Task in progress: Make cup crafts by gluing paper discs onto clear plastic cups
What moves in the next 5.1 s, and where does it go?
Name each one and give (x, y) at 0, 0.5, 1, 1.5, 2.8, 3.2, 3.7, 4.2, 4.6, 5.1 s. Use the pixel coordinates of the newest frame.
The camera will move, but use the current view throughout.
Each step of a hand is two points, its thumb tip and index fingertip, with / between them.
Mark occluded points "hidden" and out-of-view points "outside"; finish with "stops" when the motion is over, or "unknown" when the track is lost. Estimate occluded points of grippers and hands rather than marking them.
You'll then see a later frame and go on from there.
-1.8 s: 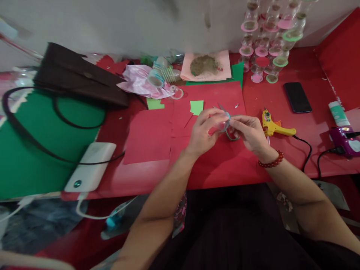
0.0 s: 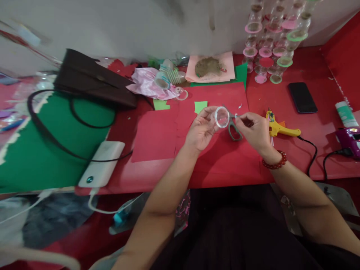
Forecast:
left hand: (217, 120)/(216, 110) (215, 118)/(217, 111) (224, 122)/(218, 115) (231, 125)/(220, 117) (230, 124)/(220, 117) (232, 126)/(222, 118) (227, 122)/(219, 117) (232, 126)/(222, 119) (223, 118)/(222, 115) (211, 109)/(210, 110)
right hand: (235, 119)/(237, 126) (235, 120)/(230, 119) (229, 125)/(224, 129) (232, 127)/(230, 134) (231, 127)/(228, 133) (232, 129)/(231, 135) (227, 126)/(224, 130) (231, 129)/(232, 137) (236, 119)/(237, 131) (288, 134)/(284, 123)

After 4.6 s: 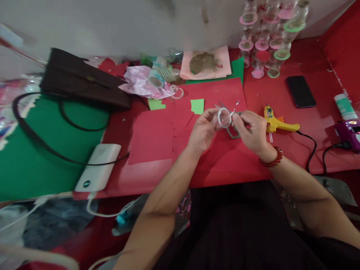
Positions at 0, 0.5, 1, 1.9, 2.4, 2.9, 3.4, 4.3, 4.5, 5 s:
clear plastic cup: (223, 118) (213, 111) (178, 97) (215, 113) (215, 114) (215, 114) (215, 113) (211, 111) (209, 111) (206, 109)
yellow hot glue gun: (275, 123) (275, 123) (287, 112) (240, 107) (239, 110) (241, 110) (242, 109) (243, 108) (242, 109) (240, 110)
left hand: (220, 115)/(219, 112) (207, 106)/(207, 108) (178, 100)/(173, 98) (208, 111)/(210, 103) (209, 111)/(210, 107) (209, 109)/(210, 107) (208, 109)/(209, 104) (202, 108)/(205, 102) (200, 108)/(203, 102) (198, 107)/(201, 101)
right hand: (233, 115)/(235, 128) (287, 129)/(283, 118) (286, 120)/(284, 112) (241, 120)/(238, 124) (237, 122)/(240, 129) (235, 122)/(239, 128) (235, 121)/(242, 131) stops

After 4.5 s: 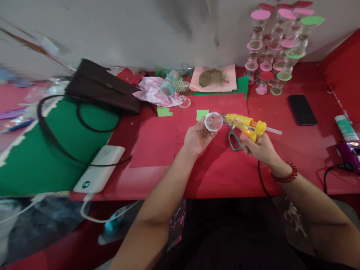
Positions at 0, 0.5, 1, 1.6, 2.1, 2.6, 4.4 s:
yellow hot glue gun: (245, 125) (244, 126) (242, 127) (241, 129) (240, 130) (239, 132) (244, 129)
left hand: (205, 119)/(208, 113) (203, 118)/(206, 112) (203, 116)/(206, 110) (202, 115)/(204, 107) (201, 114)/(203, 106) (202, 116)/(203, 110) unknown
right hand: (238, 134)/(244, 144) (237, 135)/(244, 144) (236, 138)/(242, 144) (234, 139)/(241, 143) (232, 141)/(238, 142) (231, 143)/(237, 145) (233, 139)/(240, 142)

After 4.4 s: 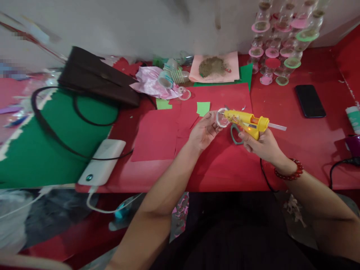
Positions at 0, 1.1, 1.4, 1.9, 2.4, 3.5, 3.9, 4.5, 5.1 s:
clear plastic cup: hidden (222, 118) (222, 118) (222, 118) (220, 115) (212, 107) stops

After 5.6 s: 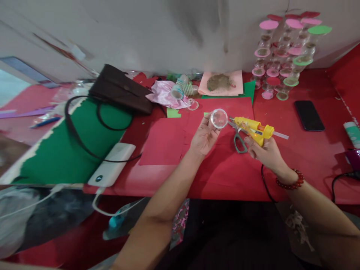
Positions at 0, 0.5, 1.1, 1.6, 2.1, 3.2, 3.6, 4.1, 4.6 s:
clear plastic cup: (219, 119) (222, 122) (207, 117) (195, 113) (175, 110) (161, 108) (208, 114) (218, 123) (218, 123)
yellow hot glue gun: (254, 129) (256, 128) (266, 127) (282, 134) (285, 136) stops
small red paper square: hidden hidden hidden hidden hidden (195, 120) (243, 125) (219, 118) (217, 118)
left hand: (215, 121)/(210, 115) (216, 122)/(215, 118) (203, 116)/(205, 112) (190, 110)/(192, 109) (168, 109)/(175, 103) (156, 110)/(161, 107) (199, 114)/(199, 108) (216, 120)/(214, 116) (217, 123)/(212, 117)
right hand: (242, 137)/(248, 146) (245, 135)/(249, 145) (263, 135)/(265, 130) (288, 140)/(281, 127) (212, 122)/(214, 113) (206, 126)/(202, 120) (240, 119)/(249, 131) (230, 130)/(221, 119) (222, 136)/(216, 118)

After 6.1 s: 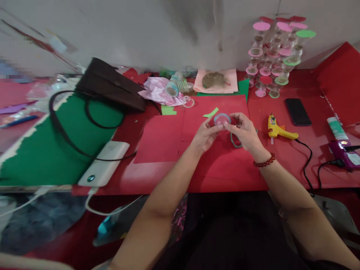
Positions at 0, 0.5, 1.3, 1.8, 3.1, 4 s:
clear plastic cup: (222, 121) (226, 113) (232, 116) stops
small red paper square: (223, 119) (228, 111) (233, 115) stops
left hand: (224, 125)/(219, 118) (227, 113)/(219, 109) (235, 121)/(230, 110) (236, 122)/(228, 109) (234, 123)/(226, 110) (233, 121)/(224, 110)
right hand: (223, 124)/(227, 118) (237, 113)/(239, 113) (241, 118)/(242, 119) (241, 118)/(242, 117) (241, 120)/(241, 121) (240, 119)/(245, 121)

